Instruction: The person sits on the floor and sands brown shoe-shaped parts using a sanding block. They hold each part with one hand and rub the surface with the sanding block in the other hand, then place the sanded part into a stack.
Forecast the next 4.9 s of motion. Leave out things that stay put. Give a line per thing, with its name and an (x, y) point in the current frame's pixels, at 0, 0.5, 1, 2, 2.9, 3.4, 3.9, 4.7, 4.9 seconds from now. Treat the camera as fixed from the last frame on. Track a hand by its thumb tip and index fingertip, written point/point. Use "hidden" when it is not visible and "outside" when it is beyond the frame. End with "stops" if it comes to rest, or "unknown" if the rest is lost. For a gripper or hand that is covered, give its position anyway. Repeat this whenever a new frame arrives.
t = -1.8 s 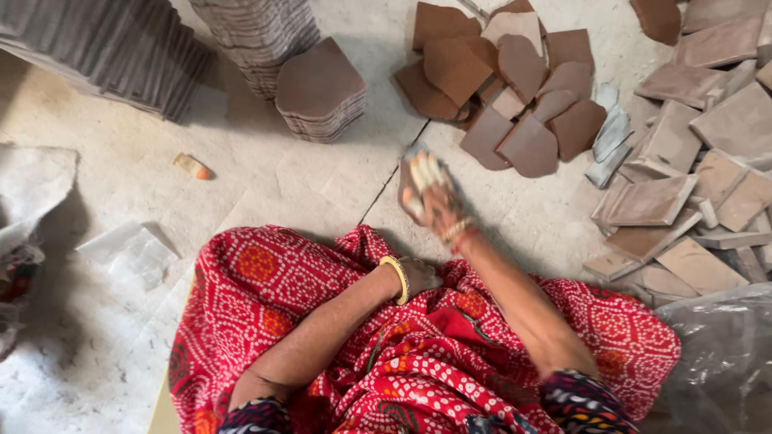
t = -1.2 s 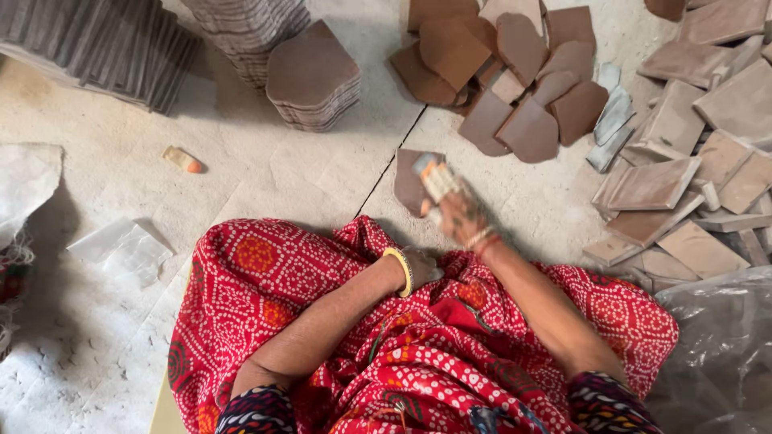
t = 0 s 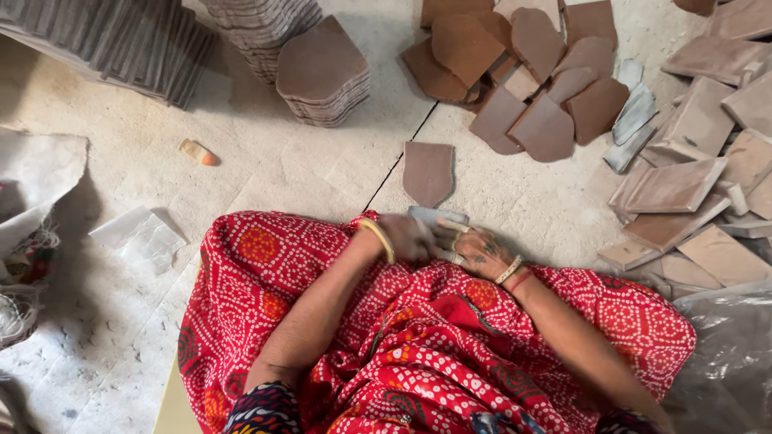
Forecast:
grey sanding block: (437, 217) (443, 227) (425, 210) (421, 213) (415, 215) (440, 212) (451, 208) (439, 174) (432, 176)
brown shoe-shaped part: (428, 172) (420, 167) (389, 71) (320, 54) stops
brown shoe-shaped part: (466, 47) (466, 47) (466, 47) (466, 47) (458, 103) (427, 169) (442, 177) stops
left hand: (422, 249)/(424, 250) (446, 173)/(416, 126) (378, 106)/(362, 3) (410, 81)/(410, 28) (443, 121)/(436, 74) (406, 164)/(385, 147) (384, 221)/(363, 207) (402, 197)/(408, 156) (410, 200)/(410, 158)
right hand: (447, 256)/(434, 240) (450, 240)/(445, 231) (439, 239)/(434, 230) (435, 235)/(426, 227) (429, 230)/(433, 214) (459, 217)/(451, 204) (469, 212)/(464, 194) (458, 208)/(456, 191) (431, 216)/(435, 186)

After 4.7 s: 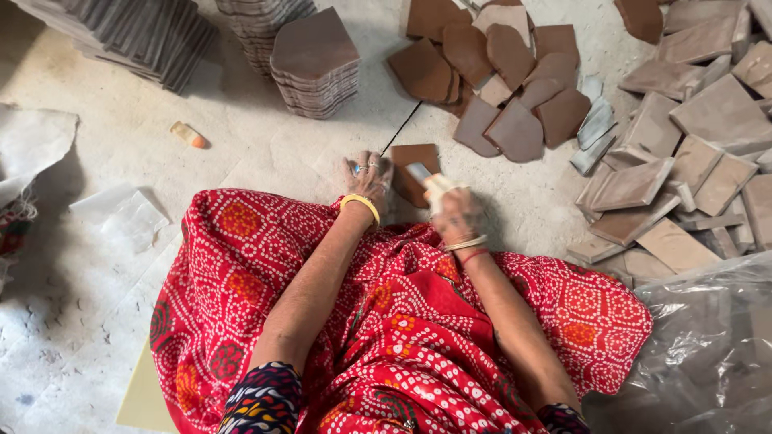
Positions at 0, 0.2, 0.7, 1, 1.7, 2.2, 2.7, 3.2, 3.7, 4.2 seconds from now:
grey sanding block: (420, 175) (414, 176) (420, 176) (433, 179) (423, 193) (424, 158) (418, 158) (405, 178) (430, 167) (436, 168)
left hand: (384, 198)/(391, 159) (392, 201)/(393, 162) (415, 266)/(438, 254) (418, 265)/(447, 254) (404, 218)/(399, 188) (409, 208)/(399, 150) (396, 209)/(396, 152) (380, 193)/(373, 139) (399, 207)/(400, 148) (392, 214)/(387, 164)
right hand: (437, 207)/(435, 192) (411, 215)/(415, 185) (412, 200)/(422, 179) (435, 200)/(437, 179) (434, 219)/(433, 208) (416, 199)/(427, 178) (404, 198)/(422, 170) (396, 209)/(406, 174) (409, 207)/(430, 182) (410, 215)/(424, 196)

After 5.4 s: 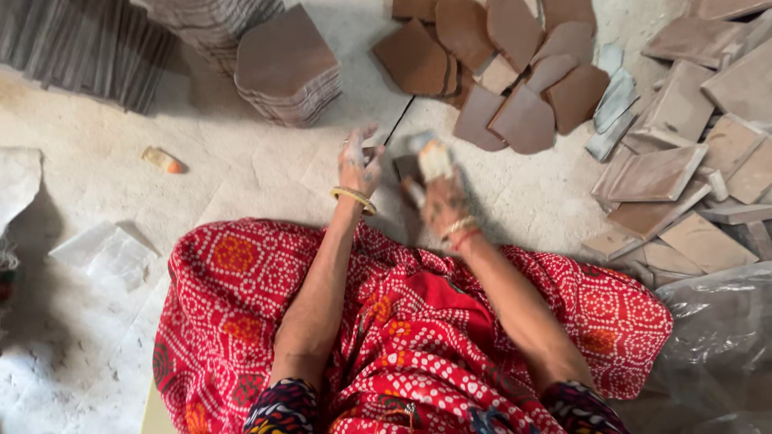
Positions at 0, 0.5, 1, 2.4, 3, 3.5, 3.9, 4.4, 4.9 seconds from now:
grey sanding block: (422, 143) (425, 202) (405, 157) (385, 168) (408, 165) (405, 165) (412, 131) (428, 179) (413, 138)
brown shoe-shaped part: (413, 176) (437, 186) (417, 177) stops
left hand: (380, 150)/(371, 127) (413, 202)/(456, 165) (377, 194)/(366, 159) (356, 197)/(358, 159) (386, 197)/(378, 171) (392, 205)/(374, 161) (389, 204)/(369, 174) (393, 205)/(391, 164) (372, 168)/(360, 143)
right hand: (407, 198)/(406, 178) (411, 235)/(423, 200) (408, 205)/(407, 167) (392, 214)/(392, 181) (403, 202)/(417, 163) (395, 209)/(408, 171) (409, 189)/(420, 181) (405, 204)/(433, 170) (412, 199)/(408, 172)

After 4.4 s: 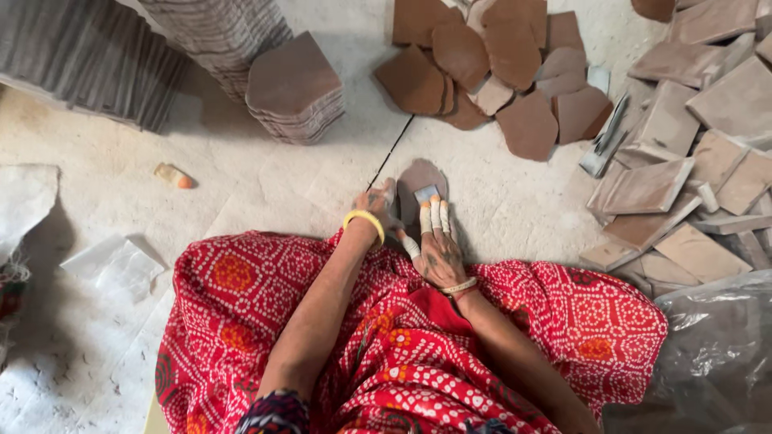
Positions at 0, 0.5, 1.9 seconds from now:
grey sanding block: (427, 195) (413, 157) (433, 197)
left hand: (393, 221)/(392, 181) (373, 184)/(361, 161) (413, 189)/(427, 157)
right hand: (406, 220)/(433, 187) (412, 215)/(408, 189) (418, 231)/(431, 199)

